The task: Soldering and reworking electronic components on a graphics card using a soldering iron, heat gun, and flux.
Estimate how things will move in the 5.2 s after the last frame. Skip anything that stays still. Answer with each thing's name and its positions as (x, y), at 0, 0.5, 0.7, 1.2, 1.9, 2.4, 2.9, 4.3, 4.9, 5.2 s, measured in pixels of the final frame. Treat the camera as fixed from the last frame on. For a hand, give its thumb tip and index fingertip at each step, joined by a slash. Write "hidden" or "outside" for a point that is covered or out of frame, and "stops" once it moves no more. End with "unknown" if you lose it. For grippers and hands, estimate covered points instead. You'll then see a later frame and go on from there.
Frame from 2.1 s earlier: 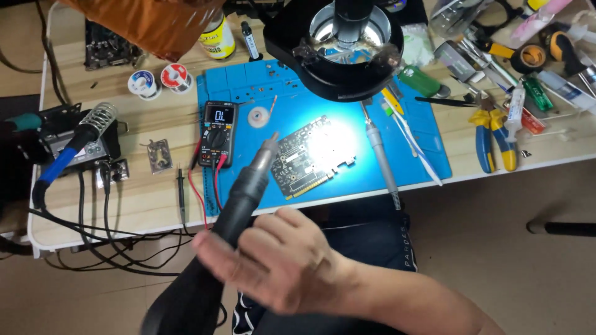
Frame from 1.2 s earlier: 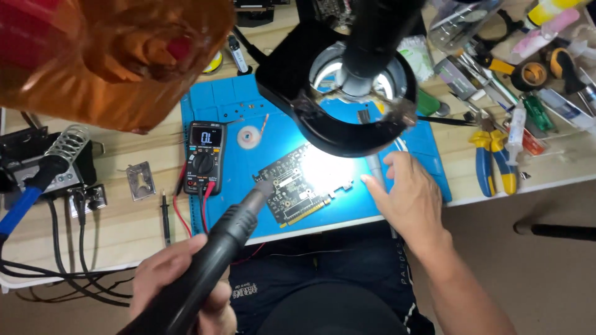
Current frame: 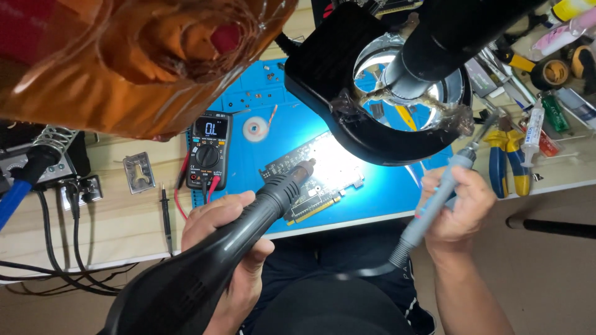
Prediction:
black hot air gun: (216, 256) (220, 257) (219, 256) (229, 250) (230, 254) (229, 252) (223, 252) (222, 254) (238, 231) (239, 226)
grey soldering iron: (440, 195) (468, 193) (455, 198) (432, 194) (427, 192) (419, 187) (421, 180) (431, 175) (420, 192) (422, 195)
left hand: (273, 242)/(242, 211) (276, 246)/(244, 213) (277, 246)/(244, 210) (272, 247)/(238, 214) (276, 251)/(241, 218) (274, 250)/(240, 216) (268, 245)/(237, 215) (271, 247)/(237, 214) (296, 218)/(269, 187) (298, 215)/(272, 179)
right hand: (431, 184)/(453, 175) (448, 186)/(457, 168) (430, 184)/(450, 173) (401, 177)/(410, 166) (394, 175)/(403, 164) (399, 181)/(401, 155) (410, 183)/(405, 148) (408, 174)/(405, 155) (391, 183)/(392, 171) (397, 183)/(397, 171)

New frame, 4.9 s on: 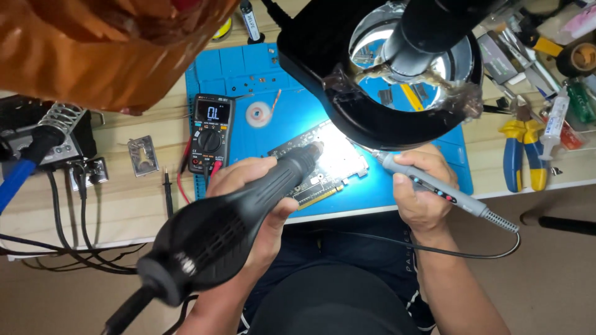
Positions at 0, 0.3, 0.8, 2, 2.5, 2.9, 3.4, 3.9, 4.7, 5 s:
black hot air gun: (237, 214) (237, 209) (236, 209) (256, 206) (247, 212) (240, 217) (241, 218) (245, 215) (254, 210) (262, 208)
grey soldering iron: (428, 181) (430, 184) (421, 186) (417, 196) (432, 188) (429, 190) (434, 185) (429, 189) (412, 203) (411, 204)
left hand: (296, 203)/(269, 171) (297, 200)/(272, 163) (295, 199)/(272, 162) (311, 193)/(283, 158) (302, 196)/(277, 164) (300, 205)/(274, 172) (302, 206)/(274, 171) (302, 205)/(276, 169) (309, 196)/(284, 163) (316, 196)/(299, 174)
right hand: (398, 172)/(400, 160) (404, 172)/(405, 160) (390, 166)/(404, 154) (382, 176)/(395, 170) (406, 170)/(418, 157) (406, 172)/(434, 160) (415, 175)/(423, 166) (404, 174)/(418, 160) (382, 181)/(395, 173) (379, 181)/(394, 176)

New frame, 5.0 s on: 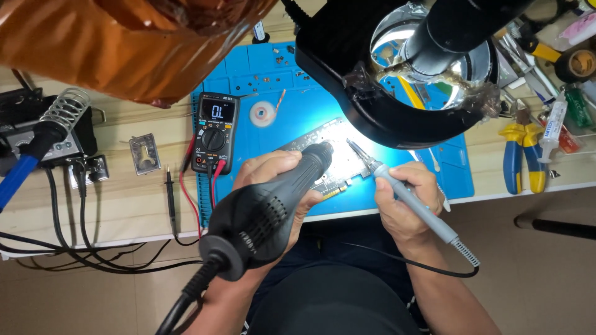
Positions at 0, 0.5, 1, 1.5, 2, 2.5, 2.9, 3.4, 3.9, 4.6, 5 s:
black hot air gun: (266, 203) (274, 196) (274, 192) (273, 189) (274, 175) (270, 171) (270, 169) (269, 164) (267, 161) (265, 158) (264, 156)
grey soldering iron: (412, 201) (409, 200) (407, 200) (406, 201) (406, 200) (406, 199) (403, 199) (401, 201) stops
left hand: (320, 191)/(303, 169) (327, 189)/(300, 159) (323, 185)/(300, 154) (320, 183)/(298, 152) (320, 174)/(301, 144) (320, 171)/(296, 144) (318, 168)/(296, 141) (318, 164)/(296, 139) (317, 161)/(295, 137) stops
right hand: (380, 178)/(395, 174) (380, 177)/(395, 175) (377, 177)/(392, 174) (376, 177)/(388, 174) (377, 177)/(388, 174) (376, 177)/(388, 174) (374, 177)/(384, 173) (373, 178)/(383, 175) stops

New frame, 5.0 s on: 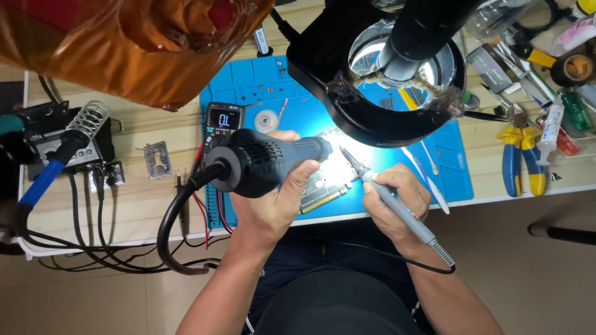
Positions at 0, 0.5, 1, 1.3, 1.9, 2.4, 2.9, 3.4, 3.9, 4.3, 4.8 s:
black hot air gun: (263, 160) (266, 156) (274, 149) stops

